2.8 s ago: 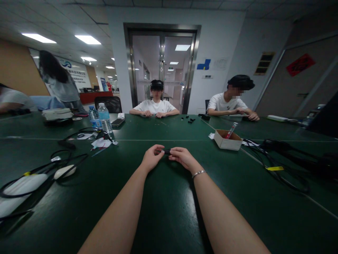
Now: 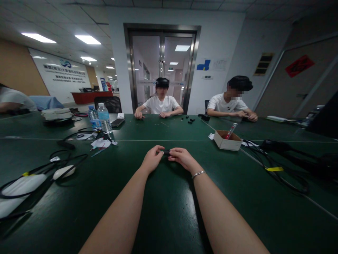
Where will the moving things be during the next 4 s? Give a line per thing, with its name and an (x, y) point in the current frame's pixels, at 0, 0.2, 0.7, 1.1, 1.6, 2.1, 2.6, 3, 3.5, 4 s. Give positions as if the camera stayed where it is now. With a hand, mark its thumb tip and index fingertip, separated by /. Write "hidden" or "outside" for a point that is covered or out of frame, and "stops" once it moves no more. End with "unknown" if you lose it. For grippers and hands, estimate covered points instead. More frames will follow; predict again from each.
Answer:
left hand: (162, 151)/(164, 149) (163, 151)/(164, 149) (163, 151)/(164, 149) (161, 150)/(165, 149) (163, 150)/(165, 150) (164, 152)/(163, 152) (164, 148)/(163, 156) (164, 148)/(163, 158) (163, 150)/(163, 149) (162, 151)/(163, 149)

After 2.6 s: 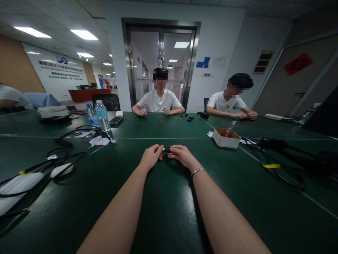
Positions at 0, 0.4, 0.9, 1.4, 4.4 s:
small black device with silver end: (166, 149) (166, 150) (166, 150) (165, 149) (157, 149)
left hand: (163, 146)/(162, 153) (163, 146)/(162, 156) (162, 147)/(162, 146) (162, 148)/(162, 147) (160, 150)/(160, 149)

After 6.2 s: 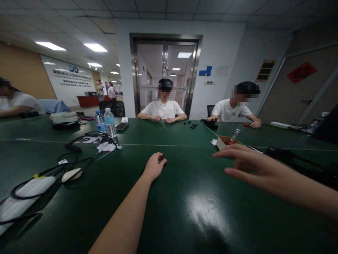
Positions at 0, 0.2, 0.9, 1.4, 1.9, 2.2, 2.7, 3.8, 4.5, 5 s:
small black device with silver end: (161, 158) (160, 157) (165, 155) (167, 154) stops
left hand: (165, 159)/(164, 157) (162, 156)/(162, 154) (165, 152)/(163, 154) (163, 151)/(163, 157) (163, 150)/(164, 157) (163, 150)/(164, 157) (163, 149)/(163, 158) (163, 149)/(164, 158) (164, 150)/(163, 160) (164, 152)/(165, 156)

